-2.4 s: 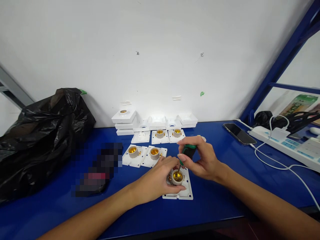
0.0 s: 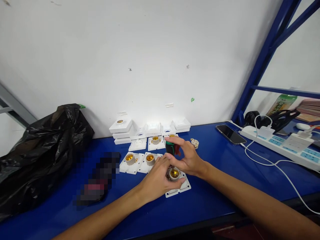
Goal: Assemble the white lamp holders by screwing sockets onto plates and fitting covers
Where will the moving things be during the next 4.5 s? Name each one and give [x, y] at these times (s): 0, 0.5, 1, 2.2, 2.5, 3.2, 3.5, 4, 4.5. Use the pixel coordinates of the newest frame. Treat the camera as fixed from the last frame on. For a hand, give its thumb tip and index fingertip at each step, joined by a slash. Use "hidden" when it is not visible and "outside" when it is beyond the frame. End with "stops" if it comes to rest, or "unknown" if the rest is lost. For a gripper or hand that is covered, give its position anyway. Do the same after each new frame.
left hand: [183, 179]/[180, 166] [180, 183]/[178, 167] [178, 183]/[178, 170] [178, 184]/[179, 169] [179, 184]/[179, 170] [178, 184]/[179, 169] [178, 185]/[175, 175] [178, 185]/[179, 170] [178, 184]/[179, 170]
right hand: [167, 155]/[164, 140] [168, 154]/[168, 141] [171, 154]/[162, 140] [166, 160]/[161, 147] [168, 155]/[165, 139] [167, 156]/[166, 140] [168, 151]/[170, 136] [167, 155]/[165, 139] [167, 153]/[167, 137]

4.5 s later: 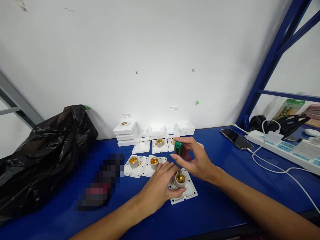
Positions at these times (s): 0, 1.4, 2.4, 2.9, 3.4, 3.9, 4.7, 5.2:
right hand: [173, 156]/[174, 139] [175, 156]/[179, 143] [174, 159]/[174, 146] [173, 157]/[172, 144] [175, 160]/[168, 144] [175, 154]/[171, 142] [179, 152]/[173, 140] [183, 152]/[172, 143]

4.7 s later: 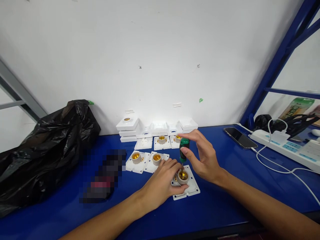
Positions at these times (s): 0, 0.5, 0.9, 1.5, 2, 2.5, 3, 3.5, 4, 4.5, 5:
left hand: [187, 187]/[184, 177] [187, 187]/[184, 177] [187, 187]/[184, 176] [187, 187]/[183, 176] [187, 188]/[185, 176] [187, 187]/[186, 173] [187, 187]/[185, 175] [186, 187]/[186, 174] [186, 187]/[187, 173] [187, 187]/[187, 173] [187, 187]/[187, 170]
right hand: [183, 149]/[178, 137] [187, 149]/[176, 139] [186, 151]/[176, 140] [187, 149]/[176, 140] [182, 152]/[178, 144] [179, 154]/[175, 141] [178, 154]/[172, 140] [178, 153]/[173, 140] [178, 154]/[176, 141] [178, 153]/[173, 142] [176, 156]/[173, 143]

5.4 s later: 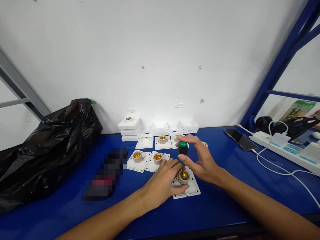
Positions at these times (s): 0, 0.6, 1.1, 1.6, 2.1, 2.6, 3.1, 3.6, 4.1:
right hand: [179, 155]/[178, 140] [183, 146]/[175, 139] [184, 147]/[178, 138] [185, 152]/[178, 142] [180, 152]/[180, 141] [182, 148]/[183, 140] [179, 154]/[178, 141] [181, 157]/[184, 136] [184, 155]/[177, 141]

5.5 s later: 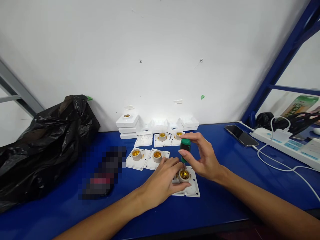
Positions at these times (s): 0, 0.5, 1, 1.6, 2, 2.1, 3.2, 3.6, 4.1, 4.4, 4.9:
green and black screwdriver: [185, 151] [186, 153] [192, 149] [194, 149] [195, 150] [195, 150] [188, 152] [188, 152] [185, 155] [185, 155] [186, 150]
left hand: [191, 186]/[188, 175] [190, 186]/[188, 172] [180, 162]/[182, 172] [177, 157]/[172, 172] [177, 163]/[182, 161] [177, 163]/[182, 162] [186, 169]/[184, 169] [189, 190]/[185, 171] [189, 187]/[188, 172] [187, 187]/[187, 170] [188, 189]/[188, 173]
right hand: [180, 152]/[179, 139] [181, 153]/[181, 140] [189, 146]/[191, 133] [192, 144]/[194, 133] [192, 145]/[193, 134] [191, 145]/[193, 134] [185, 150]/[184, 138] [184, 151]/[183, 139] [182, 156]/[179, 143] [181, 158]/[179, 144] [182, 153]/[180, 141]

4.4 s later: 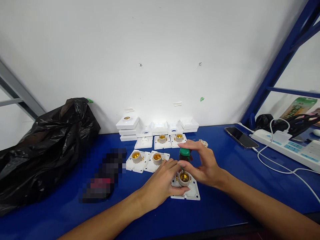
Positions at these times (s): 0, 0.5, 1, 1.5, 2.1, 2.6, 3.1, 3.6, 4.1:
green and black screwdriver: [184, 158] [185, 153] [185, 157] [186, 154] [191, 145] [192, 141] [190, 141] [192, 133] [198, 131]
white plate with brass socket: [185, 182] [185, 182] [185, 182] [184, 182] [183, 171] [186, 159] stops
white plate with brass socket: [157, 160] [157, 160] [157, 160] [157, 160] [157, 160] [159, 163] [164, 163] [166, 159] [165, 159]
left hand: [187, 190]/[187, 172] [188, 192]/[188, 176] [188, 191]/[188, 177] [189, 191]/[187, 177] [185, 175]/[187, 161] [171, 184]/[172, 154] [180, 175]/[180, 157] [184, 168]/[180, 154] [164, 154]/[164, 145]
right hand: [180, 161]/[178, 147] [181, 156]/[180, 143] [183, 157]/[177, 147] [184, 155]/[180, 146] [190, 143]/[190, 132] [191, 127]/[191, 126] [187, 133]/[187, 128] [194, 123]/[193, 120] [203, 123]/[204, 119]

